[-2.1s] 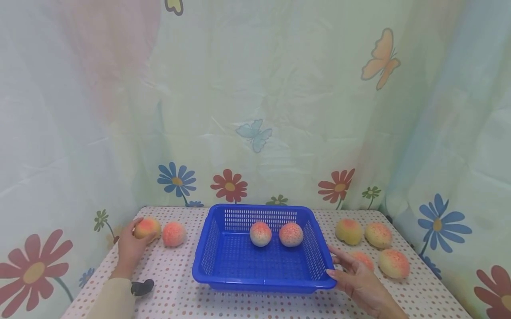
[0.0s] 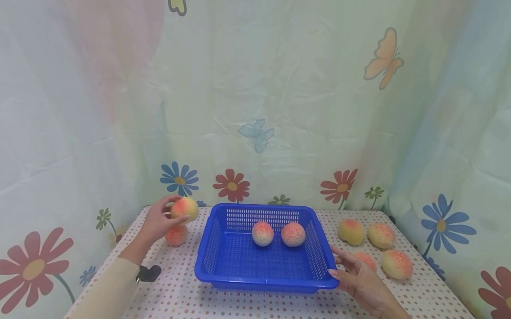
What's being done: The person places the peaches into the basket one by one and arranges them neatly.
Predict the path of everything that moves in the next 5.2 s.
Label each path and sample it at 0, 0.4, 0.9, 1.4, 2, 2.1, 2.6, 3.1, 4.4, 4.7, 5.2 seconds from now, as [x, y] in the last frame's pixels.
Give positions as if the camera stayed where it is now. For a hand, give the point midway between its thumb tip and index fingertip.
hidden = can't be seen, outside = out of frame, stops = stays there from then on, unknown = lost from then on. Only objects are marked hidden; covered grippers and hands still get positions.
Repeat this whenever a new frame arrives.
yellow peach with red blush: [184, 210] [195, 209] [208, 208] [221, 211] [230, 218] [231, 220] [235, 226] [234, 230] stops
left hand: [196, 207] [207, 205] [222, 206] [237, 210] [246, 219] [247, 221] [251, 229] [251, 234] [244, 229] [239, 226] [221, 229]

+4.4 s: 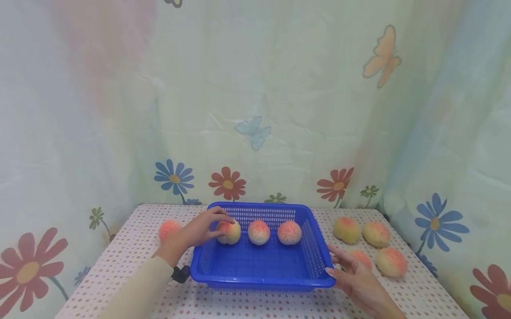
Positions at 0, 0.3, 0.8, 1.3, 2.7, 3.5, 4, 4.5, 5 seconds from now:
pink peach: [169, 231] [169, 231] [169, 231] [169, 231] [170, 233] [173, 237] [176, 238] [179, 239] [187, 237]
left hand: [241, 228] [235, 225] [217, 228] [192, 227] [183, 227] [184, 233] [189, 234] [192, 234] [199, 231]

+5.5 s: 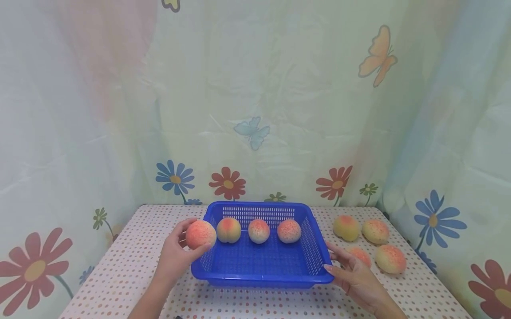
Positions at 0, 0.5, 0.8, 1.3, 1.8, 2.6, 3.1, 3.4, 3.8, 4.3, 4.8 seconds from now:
pink peach: [200, 236] [222, 235] [237, 234] [258, 236] [279, 235] [294, 245] [296, 251] stops
left hand: [215, 231] [235, 231] [250, 230] [271, 232] [291, 231] [306, 240] [306, 244] [305, 244] [306, 245] [303, 239] [301, 238]

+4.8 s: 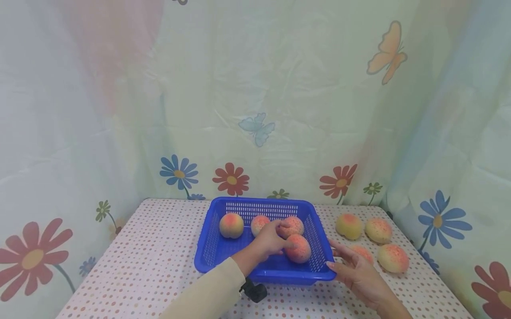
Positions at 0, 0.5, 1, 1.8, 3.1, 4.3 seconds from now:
left hand: [303, 235] [301, 237] [284, 233] [240, 225] [206, 240] [211, 240]
right hand: [338, 249] [339, 250] [338, 247] [349, 240] [361, 237] [361, 248]

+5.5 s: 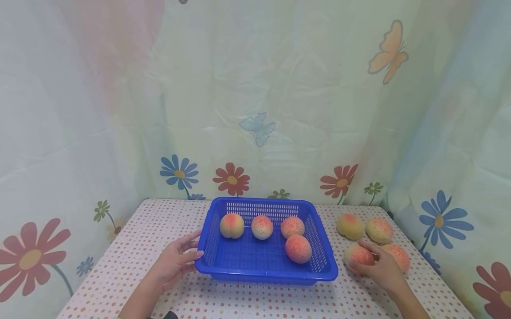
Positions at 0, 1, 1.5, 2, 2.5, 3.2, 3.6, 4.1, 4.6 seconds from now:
pink and cream peach: [359, 259] [358, 256] [358, 251] [357, 246] [354, 240] [331, 236] [318, 233] [302, 232] [286, 233]
right hand: [366, 251] [365, 250] [365, 245] [366, 240] [363, 234] [342, 232] [328, 230] [313, 229] [297, 230]

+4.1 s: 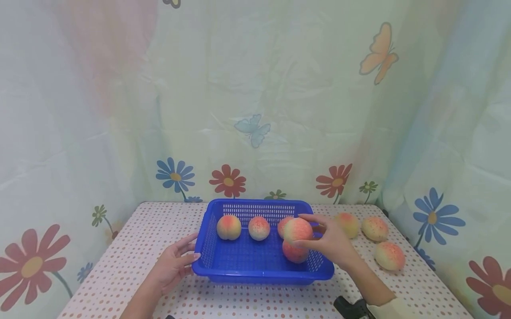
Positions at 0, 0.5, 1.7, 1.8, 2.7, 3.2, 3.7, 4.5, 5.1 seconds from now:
pink and cream peach: [298, 232] [283, 233] [265, 241] [263, 241] [261, 248] stops
right hand: [309, 229] [294, 230] [271, 238] [270, 238] [269, 244] [269, 244] [268, 243] [279, 239] [303, 232]

